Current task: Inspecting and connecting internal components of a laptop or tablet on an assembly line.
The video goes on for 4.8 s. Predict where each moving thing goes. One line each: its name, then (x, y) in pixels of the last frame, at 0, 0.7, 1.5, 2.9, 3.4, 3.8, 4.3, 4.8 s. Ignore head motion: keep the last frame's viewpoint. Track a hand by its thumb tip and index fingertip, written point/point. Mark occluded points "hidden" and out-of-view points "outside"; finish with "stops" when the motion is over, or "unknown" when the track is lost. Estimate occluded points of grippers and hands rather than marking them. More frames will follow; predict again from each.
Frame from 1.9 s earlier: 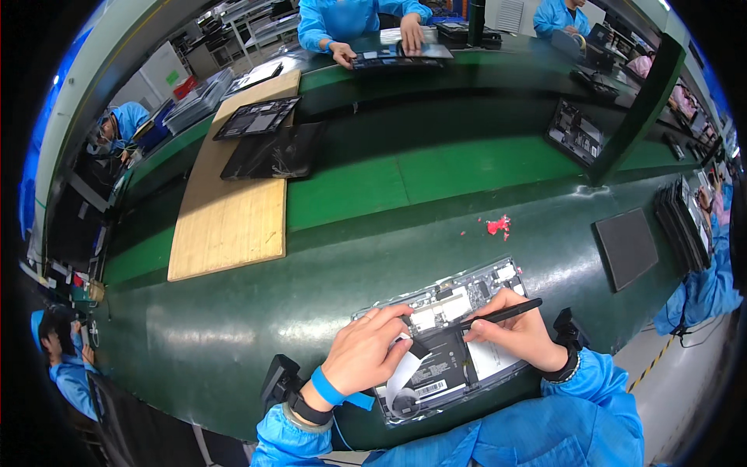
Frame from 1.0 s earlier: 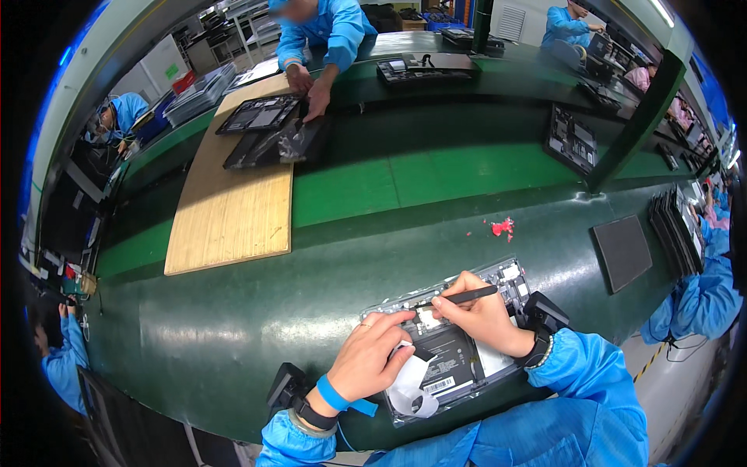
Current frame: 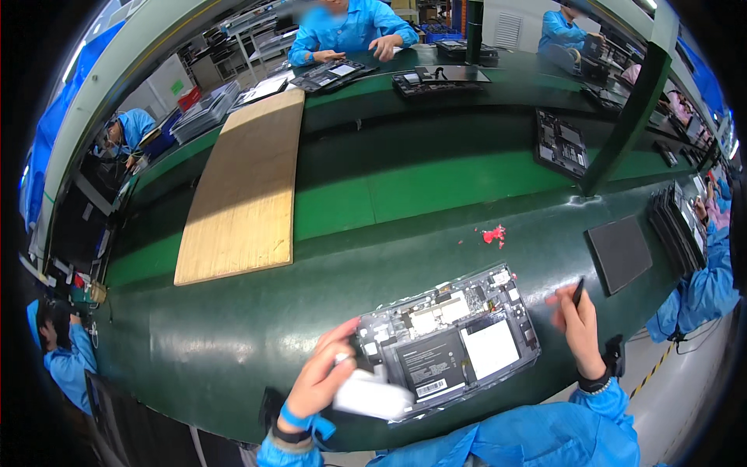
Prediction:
open tablet chassis with battery: (448, 342) (288, 196) (277, 148) stops
open tablet chassis with battery: (561, 145) (561, 145) (547, 143) (455, 171) (437, 324) stops
black tweezers: (578, 293) (355, 176) hidden (513, 157) (543, 301) (501, 303) (479, 313) (478, 314)
white backing strip with black tape pieces: (371, 393) (273, 319) (337, 320) (398, 234) (383, 437) (425, 371) stops
left hand: (356, 369)/(356, 362) (264, 297)/(265, 285) (321, 301)/(318, 302) (388, 200)/(392, 189) (354, 411)/(359, 406) (428, 346)/(425, 329) (428, 342)/(424, 339) (429, 346)/(427, 342)
right hand: (561, 295)/(554, 295) (343, 180)/(338, 186) (566, 158)/(578, 159) (509, 168)/(509, 181) (531, 304)/(533, 301) (487, 319)/(482, 312) (463, 328)/(457, 312) (461, 330)/(455, 318)

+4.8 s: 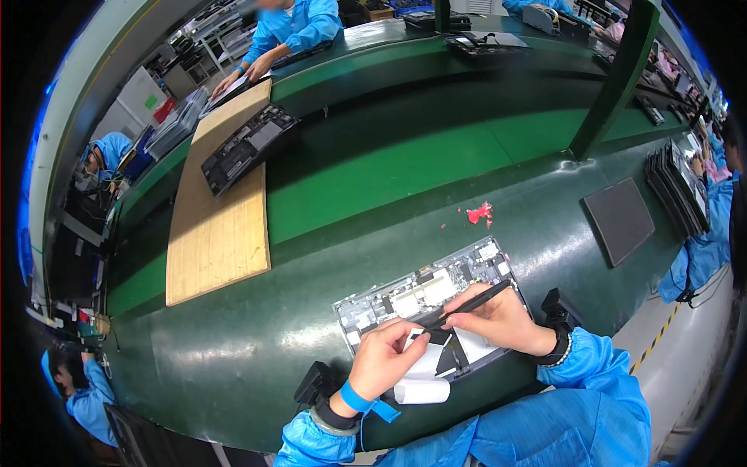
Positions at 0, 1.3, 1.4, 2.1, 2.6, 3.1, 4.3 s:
black tweezers: (470, 304) (502, 287) (507, 286) (494, 308) (489, 304) (489, 306) (491, 220)
white backing strip with black tape pieces: (423, 370) (440, 379) (440, 379) (446, 368) (442, 371) (444, 371) (455, 357)
left hand: (423, 339)/(420, 334) (434, 346)/(431, 339) (434, 346)/(431, 339) (442, 337)/(436, 329) (441, 337)/(438, 330) (440, 339)/(435, 333) (469, 309)/(457, 306)
right hand: (453, 322)/(446, 309) (483, 293)/(488, 284) (489, 292)/(494, 282) (475, 324)/(470, 304) (476, 317)/(469, 305) (473, 321)/(468, 309) (485, 234)/(484, 233)

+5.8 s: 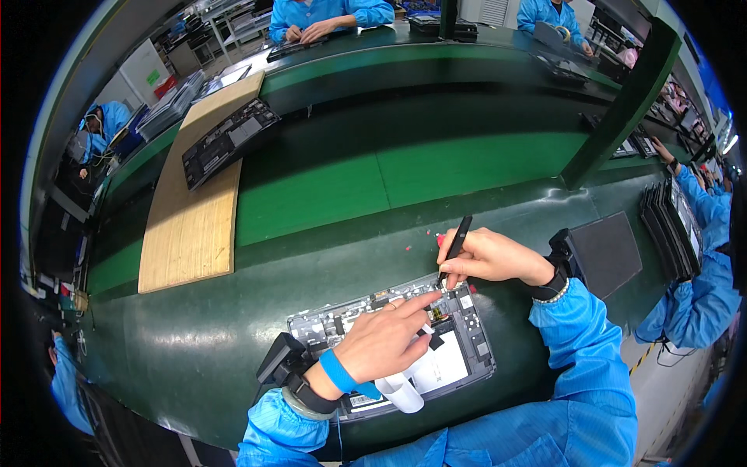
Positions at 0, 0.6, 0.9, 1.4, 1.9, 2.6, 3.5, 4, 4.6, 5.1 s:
open tablet chassis with battery: (393, 343) (393, 343) (393, 343) (393, 343) (393, 343) (393, 343) (393, 343) (368, 328) (234, 130) (234, 126)
black tweezers: (454, 249) (487, 266) (461, 319) (421, 337) (440, 326) (400, 301) (497, 304) (472, 332) (286, 112) (540, 167)
white backing strip with black tape pieces: (403, 383) (410, 361) (389, 381) (361, 397) (346, 396) (326, 386) (325, 387) (306, 418) (299, 366) (297, 352)
left hand: (428, 339)/(415, 332) (411, 332)/(404, 330) (389, 351)/(389, 339) (372, 366)/(370, 355) (358, 370)/(356, 361) (338, 356)/(336, 348) (341, 350)/(336, 339) (304, 386)/(301, 382) (298, 337)/(302, 332) (291, 345)/(292, 347)
right hand: (446, 266)/(445, 263) (466, 280)/(461, 268) (438, 334)/(434, 314) (395, 357)/(390, 340) (406, 341)/(406, 327) (373, 305)/(386, 304) (471, 294)/(468, 293) (462, 343)/(454, 343) (273, 118)/(276, 127) (538, 151)/(539, 147)

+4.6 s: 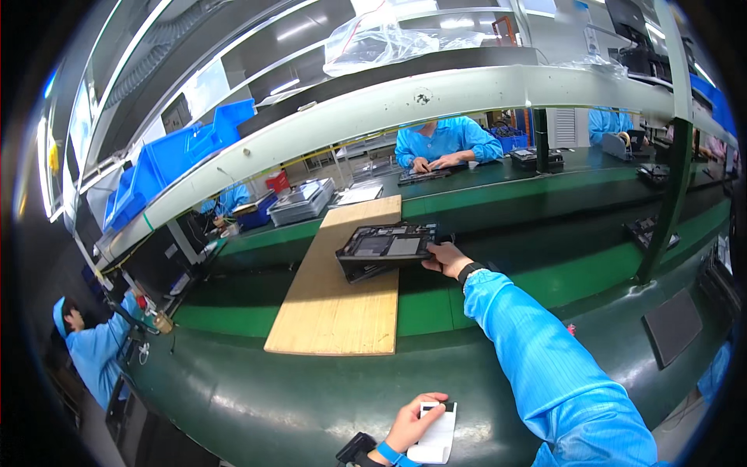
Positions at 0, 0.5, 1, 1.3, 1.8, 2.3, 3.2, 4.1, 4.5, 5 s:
open tablet chassis with battery: (649, 233) (649, 233) (649, 233) (647, 225) (684, 226) (644, 349) (510, 426) stops
black tweezers: (438, 237) (619, 270) hidden hidden hidden (659, 390) (598, 408) (558, 407) (566, 407) (559, 403)
white backing strip with black tape pieces: (434, 433) (437, 421) (443, 407) (441, 418) (459, 419) (567, 458) outside (495, 463) outside outside
left hand: (441, 409)/(443, 406) (433, 415)/(433, 416) (441, 401)/(441, 398) (439, 400)/(439, 398) (454, 403)/(455, 398) (578, 429)/(582, 422) (476, 454)/(472, 449) (513, 435)/(510, 433) (510, 438)/(505, 435) (510, 449)/(511, 442)
right hand: (427, 240)/(428, 247) (617, 259)/(617, 256) (645, 245)/(639, 243) (639, 246)/(636, 243) (687, 233)/(689, 234) (650, 392)/(648, 382) (584, 417)/(582, 411) (542, 422)/(538, 412) (543, 427)/(542, 416) (542, 412)/(546, 408)

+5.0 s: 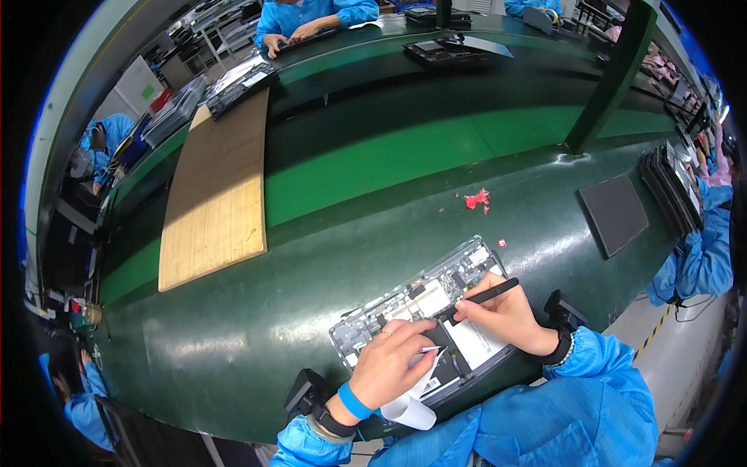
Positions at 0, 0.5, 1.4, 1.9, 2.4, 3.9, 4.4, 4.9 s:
black tweezers: (483, 295) (479, 298) (501, 300) (492, 299) (504, 233) (504, 276) (471, 296) (467, 303)
white backing strip with black tape pieces: (413, 392) (413, 392) (425, 372) (427, 374) (429, 369) (432, 353) (404, 372) (405, 374)
left hand: (431, 356)/(430, 348) (432, 357)/(430, 347) (440, 334)/(437, 329) (442, 337)/(438, 333) (457, 332)/(453, 324) (448, 317)/(444, 305) (422, 334)/(418, 328) (420, 335)/(416, 329)
right hand: (462, 308)/(466, 300) (459, 307)/(465, 301) (485, 314)/(477, 297) (475, 315)/(465, 302) (494, 241)/(490, 241) (487, 290)/(477, 276) (453, 313)/(446, 300) (447, 320)/(441, 309)

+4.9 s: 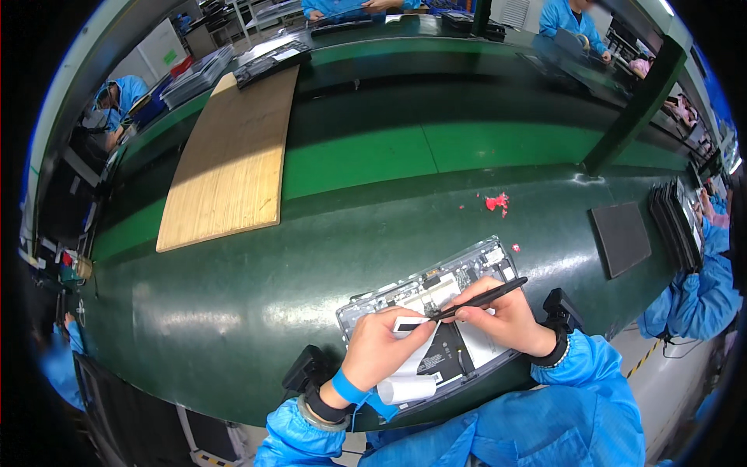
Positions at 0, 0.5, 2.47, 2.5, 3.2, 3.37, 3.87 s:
open tablet chassis with battery: (432, 323) (432, 323) (430, 316) (422, 311) (277, 78) (287, 75) (287, 75)
black tweezers: (481, 299) (480, 283) (529, 299) (525, 294) (353, 82) (405, 121) (493, 253)
white backing strip with black tape pieces: (409, 365) (377, 377) (355, 407) (348, 403) (309, 328) (328, 324) (426, 324)
left hand: (430, 327)/(425, 321) (395, 338)/(394, 331) (366, 390)/(363, 387) (357, 384)/(354, 382) (308, 297)/(311, 296) (336, 295)/(339, 294) (452, 301)/(450, 296)
right hand: (459, 315)/(455, 303) (459, 296)/(456, 284) (520, 309)/(510, 297) (517, 307)/(507, 294) (341, 73)/(338, 79) (387, 115)/(381, 131) (479, 256)/(478, 272)

